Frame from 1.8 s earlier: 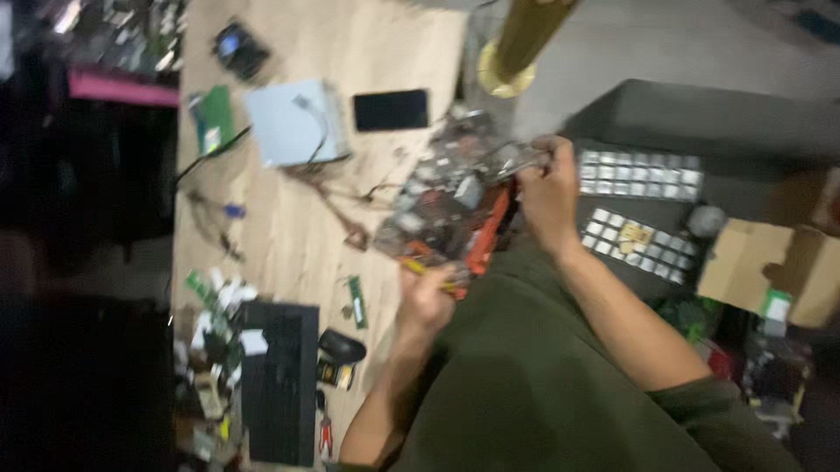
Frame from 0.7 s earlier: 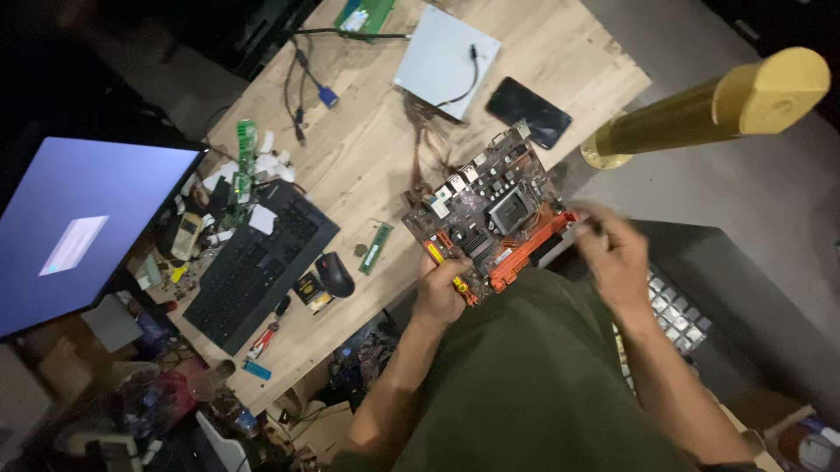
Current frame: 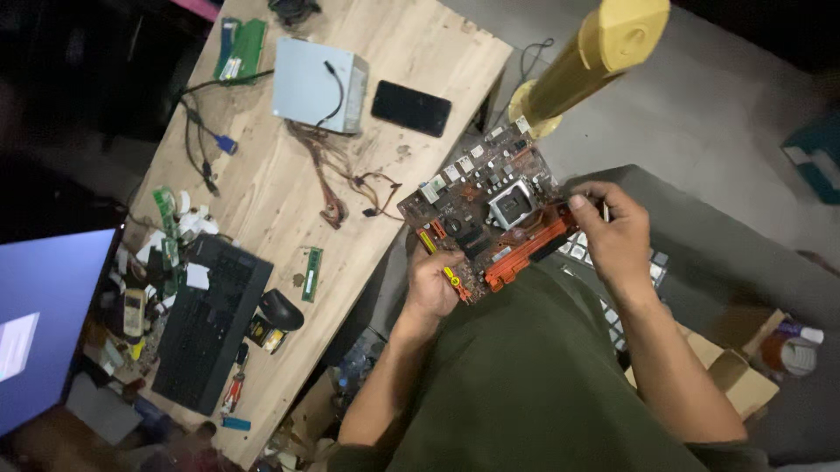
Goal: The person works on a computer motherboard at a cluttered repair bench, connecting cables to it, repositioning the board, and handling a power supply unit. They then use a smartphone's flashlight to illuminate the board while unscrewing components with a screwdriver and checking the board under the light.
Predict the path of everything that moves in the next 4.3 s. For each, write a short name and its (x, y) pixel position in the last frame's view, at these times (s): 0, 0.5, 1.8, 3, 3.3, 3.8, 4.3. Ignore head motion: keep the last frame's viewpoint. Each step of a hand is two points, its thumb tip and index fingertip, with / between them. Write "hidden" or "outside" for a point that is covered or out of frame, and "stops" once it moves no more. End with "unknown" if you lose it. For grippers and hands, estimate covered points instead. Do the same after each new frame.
brown motherboard with orange slots: (488, 210) (507, 228) outside outside stops
left hand: (455, 253)/(462, 217) (490, 266)/(502, 236) outside outside outside outside outside
right hand: (574, 200)/(574, 193) (564, 263)/(555, 247) (486, 65)/(496, 74) outside outside outside outside

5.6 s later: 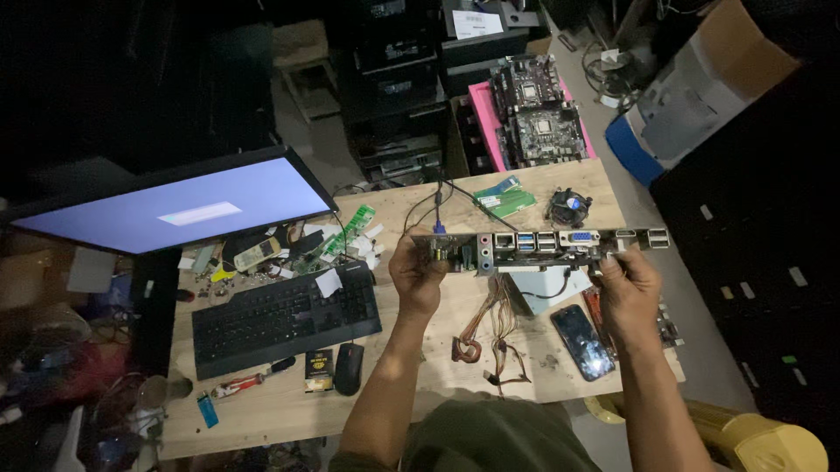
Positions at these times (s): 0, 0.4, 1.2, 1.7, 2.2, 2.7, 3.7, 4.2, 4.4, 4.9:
dark gray motherboard with blue slots: (541, 249) (545, 257) (504, 333) (552, 197) (546, 155) (548, 159) (548, 159) hidden hidden hidden
small black and maroon motherboard: (528, 84) (528, 84) (528, 84) (528, 84) (528, 84) (533, 87) (492, 67) (421, 269) (434, 306) (444, 287)
left hand: (445, 265)/(437, 243) (445, 262)/(439, 247) (468, 294)/(469, 298) (542, 148)/(536, 149) (553, 99)/(544, 104) (541, 62)/(531, 65) (502, 63)/(505, 59) (420, 289)/(409, 287) (435, 325)/(416, 307) (461, 289)/(439, 287)
right hand: (602, 259)/(600, 255) (602, 260)/(599, 250) (576, 335)/(569, 333) (624, 174)/(614, 178) (608, 108)/(602, 110) (616, 104)/(613, 104) (634, 122)/(639, 115) (595, 228)/(602, 215) (585, 222)/(593, 212) (564, 219)/(574, 193)

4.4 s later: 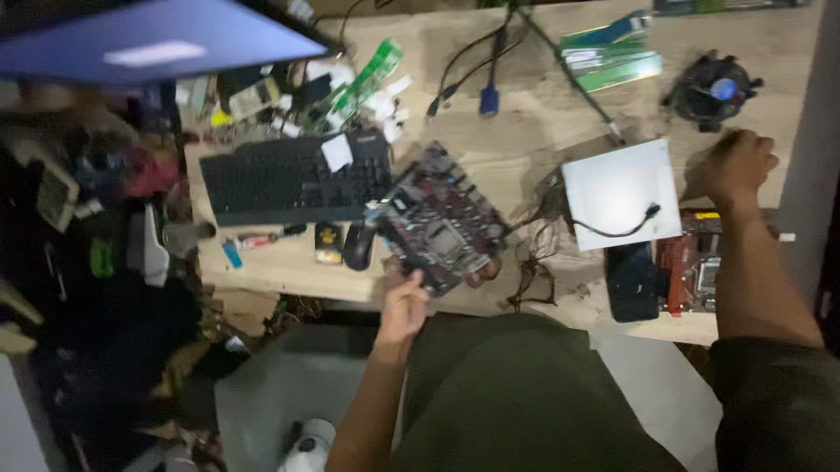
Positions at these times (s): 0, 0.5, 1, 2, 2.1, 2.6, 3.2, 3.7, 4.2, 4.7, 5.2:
small black and maroon motherboard: (438, 223) (464, 189) (456, 185) (452, 172) (456, 175) (459, 161) (459, 164) (456, 163) (455, 155) (456, 156) (458, 167)
VGA cable with blue plug: (490, 100) (490, 100) (490, 100) (501, 100) (505, 108) (501, 120) (502, 122) (497, 117) stops
black USB cable: (433, 108) (433, 108) (433, 108) (433, 108) (433, 108) (433, 108) (433, 108) (436, 118) (461, 129) (459, 123) (453, 120)
multicolored power wire bundle with connector: (486, 270) (486, 270) (490, 260) (486, 252) stops
left hand: (423, 266)/(409, 230) (478, 209)/(455, 192) (475, 218)/(482, 216) (433, 144)/(404, 122) (434, 147)/(413, 131) (429, 139)/(417, 123) (431, 142)/(419, 125) (433, 142)/(418, 123) (434, 140)/(418, 123) (436, 135)/(418, 123) (435, 140)/(424, 128)
right hand: (712, 135)/(738, 117) (672, 140)/(717, 96) (561, 188)/(575, 157) (452, 79)/(466, 75) (471, 84)/(477, 83) (475, 101)/(475, 94) (481, 111)/(482, 104) (432, 101)/(419, 87) (445, 102)/(445, 98) (445, 103)/(438, 101) (437, 115)/(429, 117)

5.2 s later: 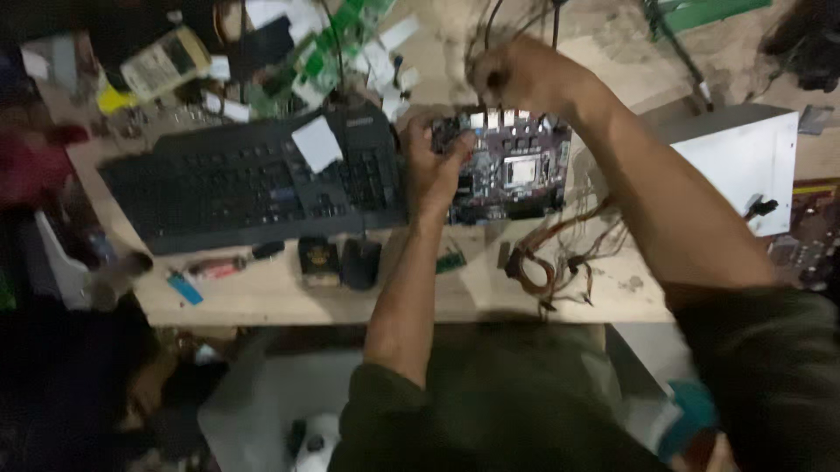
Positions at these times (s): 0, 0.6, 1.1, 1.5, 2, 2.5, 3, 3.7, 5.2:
small black and maroon motherboard: (503, 167) (504, 159) (504, 156) (505, 155) (507, 156) (502, 163) (514, 166) (514, 166) (487, 157)
gray power supply unit: (728, 173) (728, 173) (728, 173) (728, 173) (728, 173) (728, 173) (715, 187) (669, 202) (675, 212)
black USB cable: (476, 42) (476, 42) (525, 62) (510, 78) (509, 82) (501, 95) stops
left hand: (471, 131)/(446, 110) (469, 128)/(441, 108) (471, 127)/(441, 106) (472, 125)/(444, 109) (470, 125)/(444, 105) (473, 119)/(447, 105) (678, 181)/(639, 133) (600, 197)/(619, 211) (546, 140)/(547, 131)
right hand: (478, 96)/(467, 100) (512, 54)/(518, 38) (519, 56)/(513, 49) (520, 64)/(497, 61) (517, 75)/(504, 76) (562, 241)/(555, 224) (808, 203)/(771, 172) (692, 192)/(731, 166) (564, 154)/(563, 145)

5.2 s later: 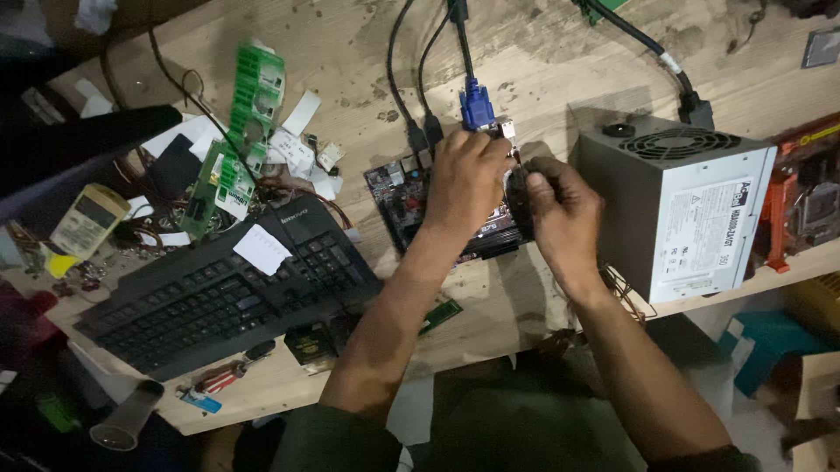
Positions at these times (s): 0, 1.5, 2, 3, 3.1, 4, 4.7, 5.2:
multicolored power wire bundle with connector: (536, 288) (536, 288) (562, 319) (513, 301) (512, 299) (514, 293) (520, 301) (517, 288)
left hand: (508, 162)/(505, 152) (482, 170)/(500, 146) (475, 246)/(488, 229) (501, 303)/(483, 273) (504, 296)/(485, 274) (502, 272)/(511, 273) (500, 265)/(504, 277) (478, 310)/(465, 318)
right hand: (532, 176)/(529, 163) (498, 156)/(514, 149) (541, 319)/(541, 302) (510, 317)/(512, 293) (514, 306)/(511, 288) (518, 284)/(511, 273) (506, 282)/(503, 312) (513, 268)/(506, 269)

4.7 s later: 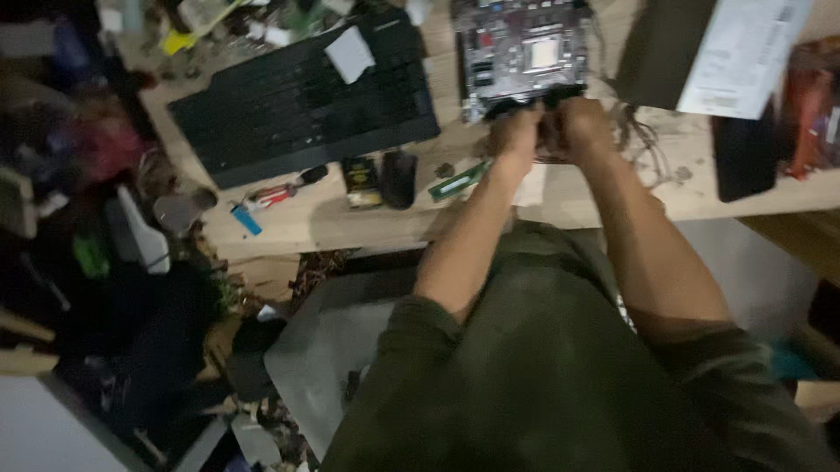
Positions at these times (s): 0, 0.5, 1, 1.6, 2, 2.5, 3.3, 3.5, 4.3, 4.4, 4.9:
green RAM stick: (458, 181) (458, 181) (477, 174) (481, 184) (529, 84) (520, 78) (539, 91) (534, 94) (528, 96) (528, 95) (533, 89)
left hand: (544, 85)/(542, 112) (512, 140)/(497, 153) (444, 200)/(443, 177) (465, 191)/(461, 179) (496, 73)/(497, 62) (489, 80)/(500, 66) (501, 92)/(507, 84) (507, 97)/(510, 85) (513, 95)/(505, 89) (514, 96)/(505, 92) (511, 81)/(497, 78)
right hand: (549, 81)/(541, 105) (554, 90)/(547, 99) (586, 213)/(584, 200) (520, 200)/(489, 185) (561, 71)/(550, 53) (546, 79)/(528, 50) (593, 83)/(603, 51) (595, 96)/(596, 57) (574, 59)/(581, 54) (572, 57)/(587, 54) (572, 39)/(585, 39)

